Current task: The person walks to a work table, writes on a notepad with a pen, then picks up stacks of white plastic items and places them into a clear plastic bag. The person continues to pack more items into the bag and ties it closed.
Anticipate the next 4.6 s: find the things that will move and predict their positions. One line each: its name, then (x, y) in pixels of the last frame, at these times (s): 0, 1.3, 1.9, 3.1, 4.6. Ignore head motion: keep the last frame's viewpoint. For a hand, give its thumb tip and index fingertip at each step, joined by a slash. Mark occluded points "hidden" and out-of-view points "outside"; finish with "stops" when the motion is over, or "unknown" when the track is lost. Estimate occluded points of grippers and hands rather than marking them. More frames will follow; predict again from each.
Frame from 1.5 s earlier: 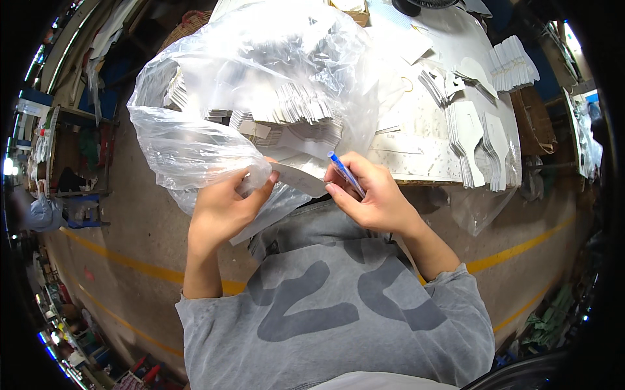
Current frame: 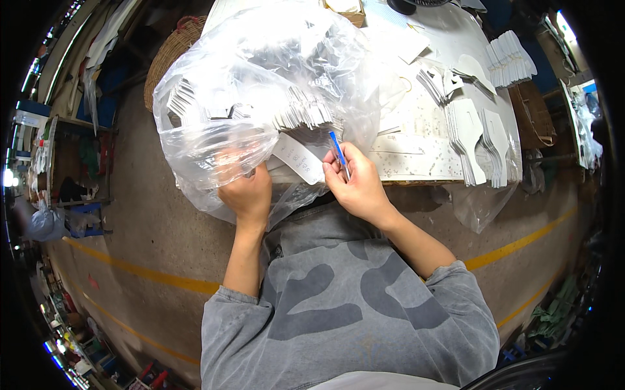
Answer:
blue ballpoint pen: (340, 156) (344, 159) (343, 160) (339, 158) (297, 158)
white handwritten label card: (298, 158) (301, 162) (302, 162) (299, 163) (285, 161)
left hand: (254, 152)/(244, 140) (233, 168)/(215, 160) (256, 149)/(246, 141) (259, 146)/(244, 137) (256, 155)/(244, 139)
right hand: (325, 168)/(327, 162) (328, 169)/(331, 166) (327, 170)/(329, 167) (324, 169)/(327, 166) (301, 161)/(290, 143)

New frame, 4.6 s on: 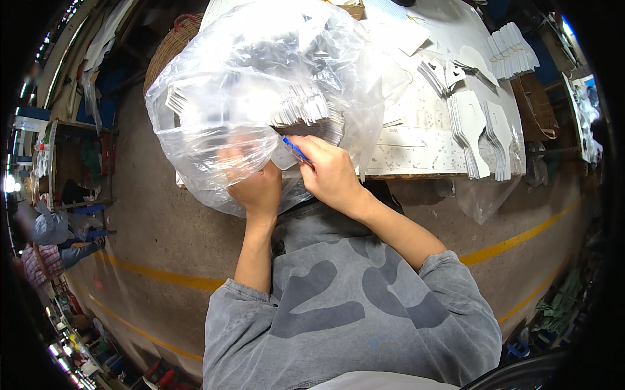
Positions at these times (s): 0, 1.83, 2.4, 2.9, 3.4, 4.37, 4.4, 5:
large clear plastic bag of white cut pieces: (264, 107) (240, 154) (193, 78) hidden hidden hidden hidden (600, 202)
blue ballpoint pen: (298, 152) (522, 104) (383, 127) outside hidden hidden hidden (586, 277)
white handwritten label card: (284, 156) (263, 154) (238, 110) hidden hidden hidden hidden hidden
left hand: (256, 150)/(244, 135) (82, 267)/(34, 221) unknown
right hand: (302, 156)/(290, 137) (494, 110)/(472, 86) (388, 133)/(381, 123) outside/(448, 2) unknown

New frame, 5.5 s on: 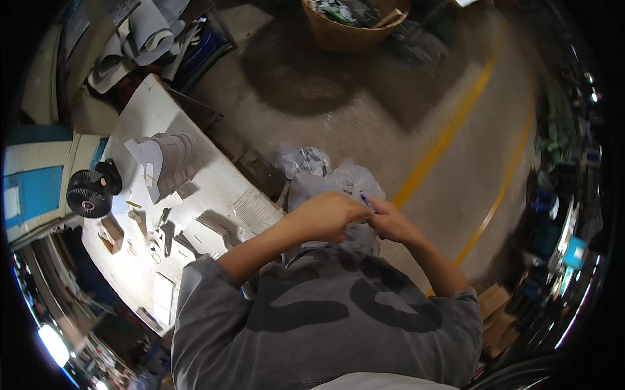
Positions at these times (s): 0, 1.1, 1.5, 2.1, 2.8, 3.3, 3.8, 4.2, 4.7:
large clear plastic bag of white cut pieces: (342, 185) (251, 110) (248, 124) (253, 122) (253, 122) (253, 122) (253, 122) hidden hidden
blue ballpoint pen: (368, 204) (272, 111) (271, 124) (295, 144) (324, 171) (343, 145) (460, 76) hidden hidden
smaller clear plastic bag of white cut pieces: (305, 162) (305, 162) (305, 162) (313, 176) (312, 167) (324, 150) (350, 109) (363, 132) (338, 177)
white handwritten card with punched hole: hidden hidden hidden hidden hidden hidden hidden (285, 151) (250, 228)
left hand: (346, 220)/(364, 212) (234, 147)/(235, 143) (233, 151)/(234, 144) (229, 160)/(231, 151) (231, 150)/(232, 145) (238, 142)/(236, 142) (241, 132)/(242, 127) (249, 171)/(261, 157) (234, 221)/(270, 203)
right hand: (363, 209)/(359, 213) (267, 117)/(269, 120) (267, 126)/(274, 127) (293, 161)/(295, 160) (322, 173)/(330, 172) (342, 152)/(352, 157) (423, 88)/(428, 86) unknown

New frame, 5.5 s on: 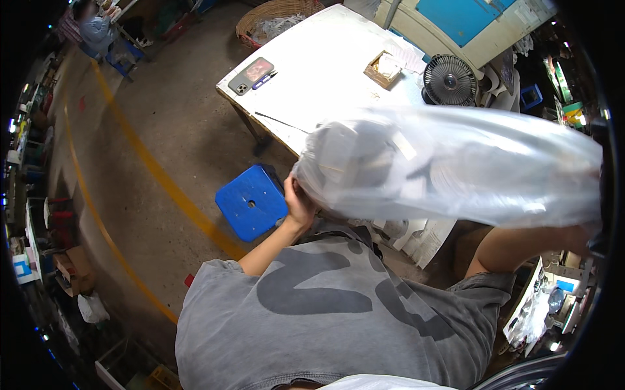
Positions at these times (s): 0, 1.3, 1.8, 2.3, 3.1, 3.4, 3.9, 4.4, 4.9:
blue ballpoint pen: hidden hidden hidden (311, 124) (448, 101) (459, 138) (427, 183) (435, 169) (419, 183)
smaller clear plastic bag of white cut pieces: (410, 166) (304, 112) (289, 109) (284, 106) (351, 81) (383, 98) (385, 98) (363, 112) (347, 116)
white handwritten card with punched hole: hidden hidden hidden hidden (406, 135) (397, 133) (339, 137) (344, 146) (346, 155)
left hand: (289, 172)/(311, 160) (355, 125)/(346, 123) (342, 130)/(333, 110) (348, 144)/(333, 116) (325, 128)/(322, 87) (354, 130)/(352, 87) (354, 128)/(374, 145) (362, 140)/(374, 158) (357, 145)/(365, 149)
right hand: (564, 173)/(583, 155) (362, 120)/(358, 118) (360, 124)/(356, 118) (314, 126)/(310, 119) (436, 150)/(439, 140) (438, 168)/(437, 159) (421, 191)/(412, 204) (439, 168)/(404, 172) (387, 148)/(379, 168)

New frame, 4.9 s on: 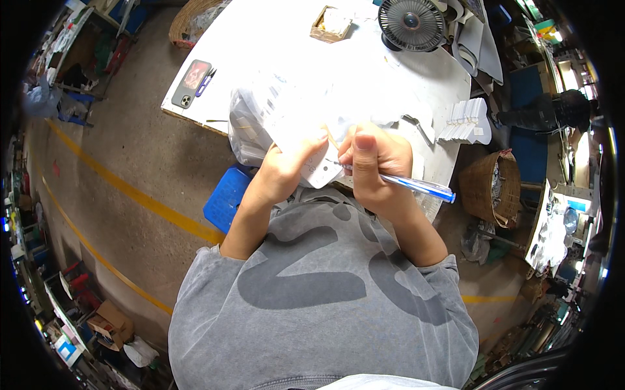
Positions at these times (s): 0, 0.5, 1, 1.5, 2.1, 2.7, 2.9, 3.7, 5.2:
blue ballpoint pen: (400, 181) (388, 189) (390, 189) (449, 171) (444, 166) (442, 176) stops
smaller clear plastic bag of white cut pieces: (288, 115) (289, 112) (287, 110) (302, 114) (326, 105) (326, 105) (310, 107) (314, 108) (318, 95)
white handwritten card with punched hole: (308, 151) (303, 147) (304, 145) (296, 144) (293, 128) (247, 131) (221, 135) (258, 138) (228, 148)
banded stack of white cut pieces: (479, 120) (479, 120) (479, 120) (479, 120) (479, 120) (471, 114) (478, 122) (393, 101) (299, 89)
left hand: (317, 137)/(328, 137) (319, 138)/(329, 137) (321, 135)/(332, 133) (310, 144)/(322, 140) (309, 118)/(331, 135) (249, 109)/(276, 80) (214, 111)/(245, 78) (243, 118)/(272, 66) (203, 133)/(221, 84)
right hand: (350, 141)/(348, 161) (329, 142)/(336, 159) (335, 137)/(341, 154) (415, 131)/(410, 133) (436, 172)/(436, 178) (460, 120)/(481, 116) (474, 132)/(489, 125) (396, 122)/(382, 84) (450, 123)/(467, 124)

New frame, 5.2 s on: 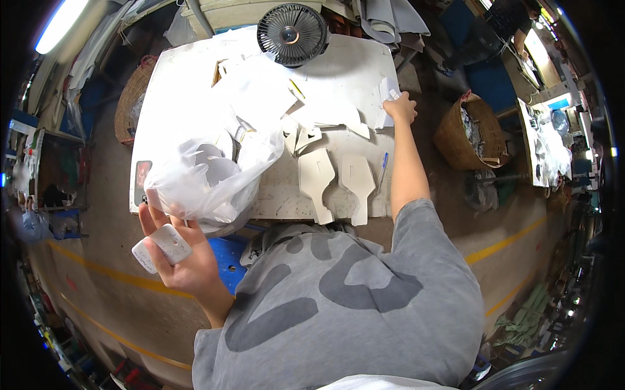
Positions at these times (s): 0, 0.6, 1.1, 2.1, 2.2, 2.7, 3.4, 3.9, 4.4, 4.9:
smaller clear plastic bag of white cut pieces: (213, 171) (213, 181) (208, 187) (201, 171) (203, 173) (201, 172) (209, 180) (205, 186) (216, 189) (224, 178)
white handwritten card with punched hole: (162, 249) (163, 242) (171, 246) (134, 243) (135, 242) (141, 240) (139, 240) (155, 241) (166, 240) hidden
banded stack of white cut pieces: (390, 97) (411, 89) (222, 136) (228, 143) (228, 143) (228, 143) hidden hidden hidden hidden
small banded stack of white cut pieces: (385, 117) (385, 117) (385, 117) (385, 117) (385, 117) (389, 97) (220, 169) hidden hidden hidden
left hand: (142, 246)/(136, 207) (146, 239)/(144, 196) (156, 241)/(152, 203) (118, 236)/(104, 213) (119, 233)/(106, 210) (123, 233)/(114, 217) (121, 232)/(132, 178) (137, 235)/(146, 181) (156, 241)/(154, 177) (167, 190)/(174, 179)
right hand: (385, 105)/(404, 95) (412, 97)/(406, 75) (221, 131)/(234, 101) (363, 63)/(370, 46) (373, 70)/(384, 57) (383, 102)/(399, 90) (212, 162)/(175, 156) (193, 192)/(201, 157) (205, 213)/(201, 201) (236, 126)/(242, 122)

